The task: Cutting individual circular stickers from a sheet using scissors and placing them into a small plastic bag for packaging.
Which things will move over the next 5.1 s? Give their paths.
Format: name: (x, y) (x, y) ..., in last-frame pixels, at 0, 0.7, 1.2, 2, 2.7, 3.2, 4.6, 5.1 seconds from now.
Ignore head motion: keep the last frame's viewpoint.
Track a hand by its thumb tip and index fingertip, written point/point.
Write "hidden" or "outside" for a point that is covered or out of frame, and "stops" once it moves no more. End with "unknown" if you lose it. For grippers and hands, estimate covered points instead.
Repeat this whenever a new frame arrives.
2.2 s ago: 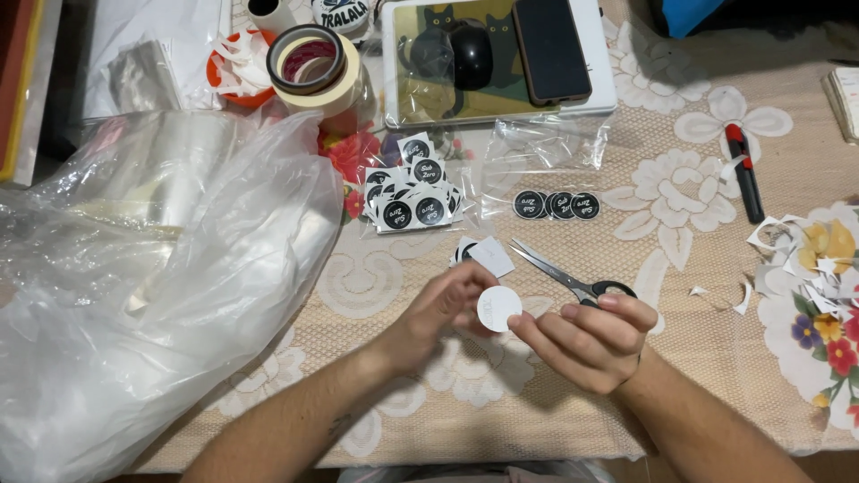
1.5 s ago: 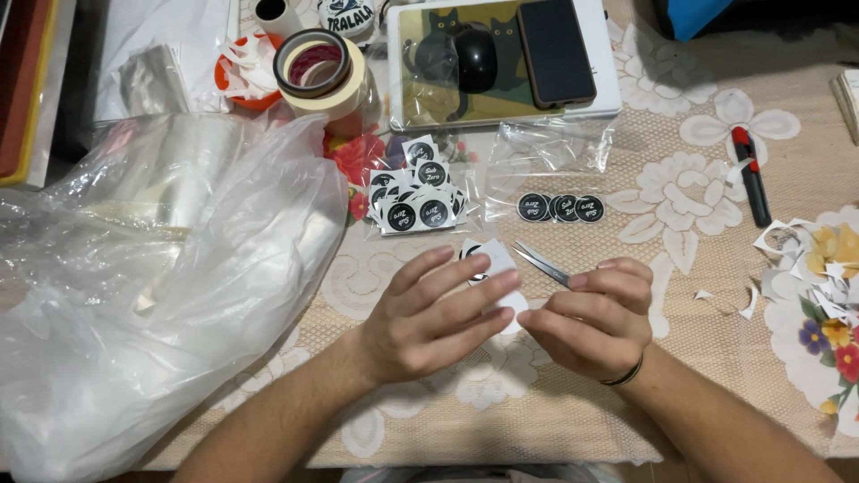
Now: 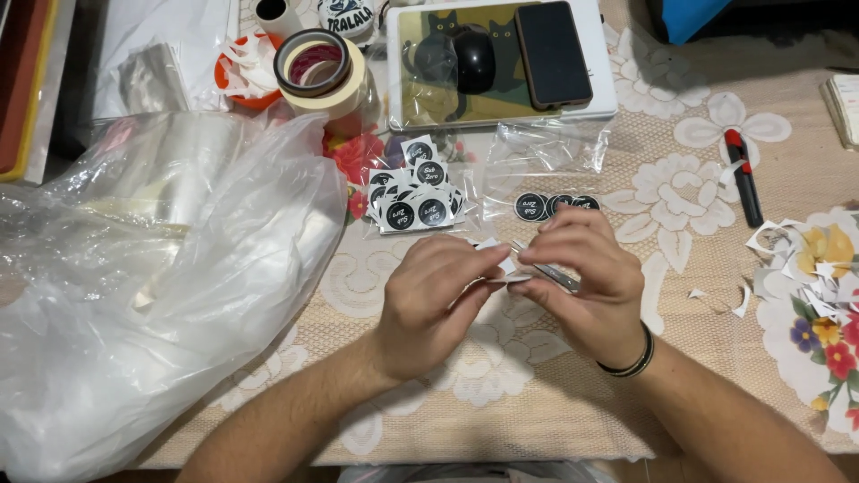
round black sticker with white back: (510, 278) (466, 292) (476, 283) (583, 185) (550, 222) (604, 232) (638, 168) (612, 202)
small clear plastic bag with a few round stickers: (546, 173) (546, 173) (546, 173) (557, 160) (552, 188) (546, 240) (525, 125) (578, 147)
left hand: (498, 279)/(501, 248) (386, 204)/(497, 159) (392, 204)/(500, 159) (542, 167)/(507, 132) (569, 128)/(546, 121) (614, 136)/(637, 208) (506, 98)/(495, 91) (549, 147)/(574, 127)
right hand: (516, 292)/(525, 258) (468, 291)/(489, 252) (476, 281)/(498, 262) (586, 185)/(594, 180) (553, 224)/(550, 235) (622, 242)/(629, 239) (648, 177)/(664, 163) (628, 212)/(623, 216)

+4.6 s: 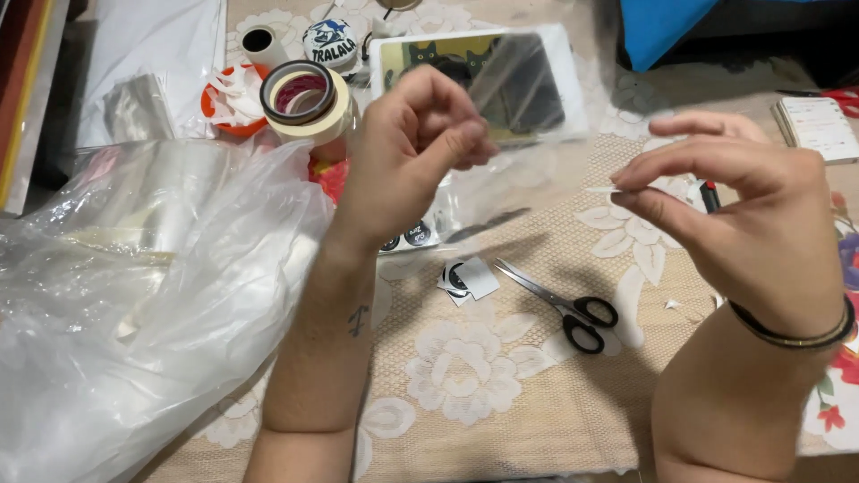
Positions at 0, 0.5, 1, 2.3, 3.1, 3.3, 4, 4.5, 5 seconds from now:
round black sticker with white back: (607, 189) (580, 224) (588, 256) (637, 257) (644, 275) (631, 261) (646, 248) (594, 278) (573, 269)
small clear plastic bag with a few round stickers: (499, 154) (541, 178) (554, 272) (607, 247) (610, 272) (608, 283) (612, 293) (606, 291) (615, 248)
left hand: (482, 127)/(471, 121) (522, 174)/(544, 155) (551, 205)/(564, 229) (581, 261)/(559, 250) (588, 282)/(567, 265) (592, 293)/(578, 272) (617, 314)/(613, 200) (585, 291)/(591, 262) (576, 251)/(576, 233)
right hand: (616, 197)/(630, 184) (594, 233)/(592, 236) (611, 250)/(613, 266) (662, 251)/(676, 254) (667, 310)/(670, 283) (674, 291)/(655, 269) (659, 249)/(657, 237) (647, 264)/(627, 242) (706, 291)/(707, 240)

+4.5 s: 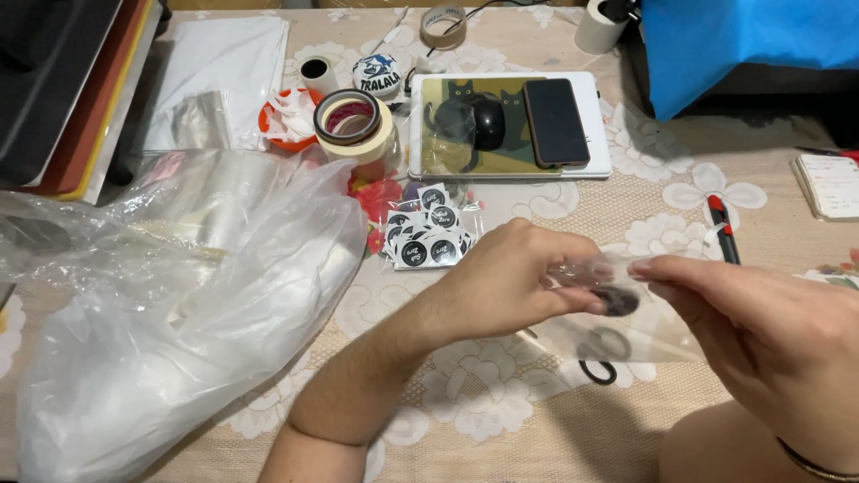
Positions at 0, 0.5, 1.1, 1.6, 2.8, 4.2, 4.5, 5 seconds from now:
round black sticker with white back: (613, 301) (593, 292) (612, 276) (600, 244) hidden hidden hidden hidden
black-handled scissors: (580, 337) (580, 337) (580, 337) (580, 337) (580, 337) (571, 321) (541, 294) (563, 290)
small clear plastic bag with a few round stickers: (624, 311) (631, 276) (652, 236) (630, 196) (563, 199) (542, 202) stops
black sticker on square white backing: (502, 301) (502, 301) (502, 301) (502, 301) (502, 301) (494, 293) (499, 309) (522, 297)
left hand: (604, 312)/(611, 285) (599, 273)/(600, 257) (587, 277)/(586, 261) (560, 239)/(569, 218) (527, 244)/(512, 246) (483, 298)/(492, 289) (491, 317)/(489, 289) (530, 303)/(527, 282)
right hand: (663, 289)/(645, 269) (718, 324)/(721, 276) (781, 201)/(789, 206) (714, 120)/(752, 108) (569, 127)/(598, 80) (548, 347)/(559, 318) (511, 317)/(521, 295) (517, 320)/(536, 305)

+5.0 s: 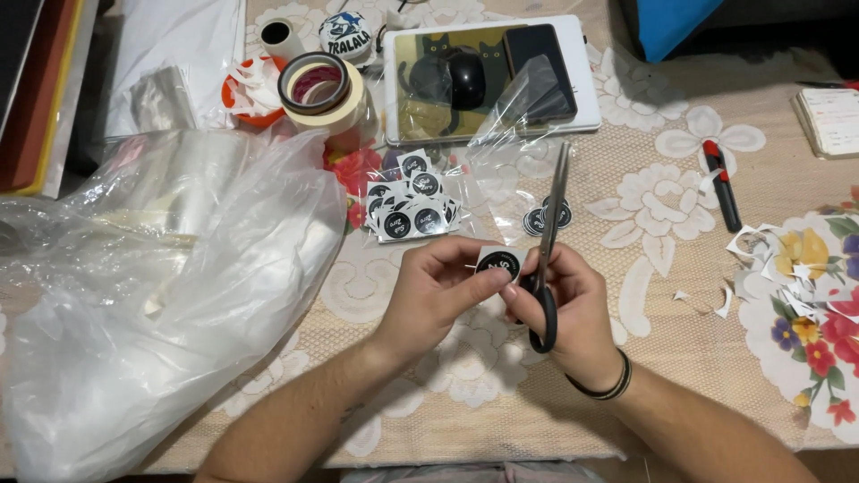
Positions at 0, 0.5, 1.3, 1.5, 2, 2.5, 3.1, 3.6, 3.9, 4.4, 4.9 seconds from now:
black-handled scissors: (545, 255) (568, 311) (555, 301) (554, 302) (551, 303) (550, 299) (548, 296) (556, 296) (561, 300) (562, 301) (564, 311)
black sticker on square white backing: (499, 266) (541, 263) (538, 263) (536, 265) (533, 263) (533, 258) (529, 255) (535, 260) (539, 264) (534, 266) (531, 273)
left hand: (509, 271)/(507, 250) (550, 267)/(545, 273) (551, 265)/(545, 288) (550, 266)/(544, 289) (548, 264)/(543, 286) (546, 261)/(541, 278) (545, 260)/(540, 279) (554, 267)/(545, 286) (555, 273)/(556, 274) (554, 276)/(551, 275) (552, 282)/(544, 282)
right hand: (500, 289)/(519, 272) (520, 345)/(539, 324) (515, 325)/(533, 322) (516, 325)/(534, 323) (513, 323)/(532, 320) (513, 315)/(535, 318) (513, 314)/(532, 314) (522, 320)/(540, 320) (524, 322)/(542, 319) (527, 326)/(550, 329) (533, 339)/(556, 343)

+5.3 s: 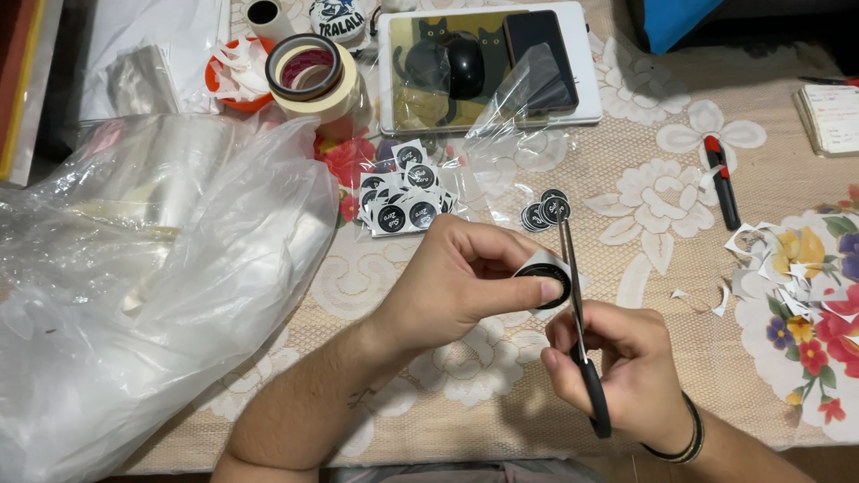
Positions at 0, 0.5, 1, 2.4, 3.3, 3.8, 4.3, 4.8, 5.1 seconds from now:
black sticker on square white backing: (542, 284) (537, 287) (553, 267) (553, 272) (551, 279) (549, 282) (550, 287) (549, 295) (541, 297)
left hand: (557, 292)/(553, 286) (555, 296)/(546, 294) (572, 296)/(568, 282) (569, 272)/(571, 282) (568, 279)/(571, 270) (566, 284)/(568, 267) (568, 291)/(570, 276) (567, 300)/(573, 292) (560, 306)/(561, 298)
right hand: (542, 351)/(562, 358) (544, 357)/(567, 367) (537, 335)/(561, 344) (537, 322)/(555, 324) (541, 336)/(566, 341) (544, 339)/(566, 342) (552, 348)/(574, 353) (552, 352)/(574, 357) (550, 358)/(567, 362)

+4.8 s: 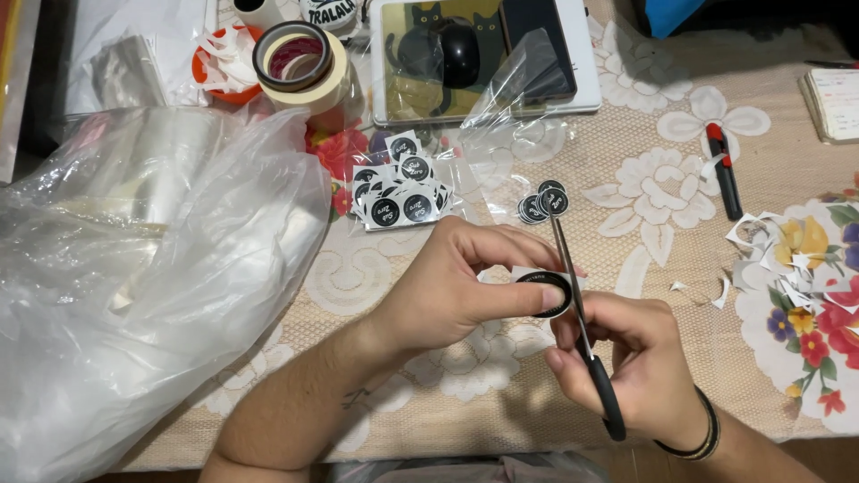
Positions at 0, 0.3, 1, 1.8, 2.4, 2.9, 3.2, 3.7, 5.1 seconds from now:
black-handled scissors: (581, 322) (575, 324) (576, 336) (586, 306) (585, 310) (587, 309) (592, 315) (601, 327) (593, 310)
black sticker on square white backing: (542, 293) (534, 295) (530, 305) (556, 262) (558, 273) (557, 271) (560, 271) (569, 282) (579, 259)
left hand: (561, 298)/(566, 289) (553, 304)/(554, 295) (549, 317)/(563, 296) (560, 278)/(567, 250) (564, 278)/(564, 280) (562, 274)/(562, 271) (564, 275)/(559, 277) (575, 287)/(571, 280) (588, 267)/(593, 260)
right hand: (546, 349)/(569, 354) (545, 355)/(562, 359) (550, 368)/(569, 375) (541, 328)/(563, 335) (539, 331)/(558, 329) (544, 329)/(562, 328) (549, 335)/(569, 339) (560, 347)/(579, 350) (546, 328)/(567, 338)

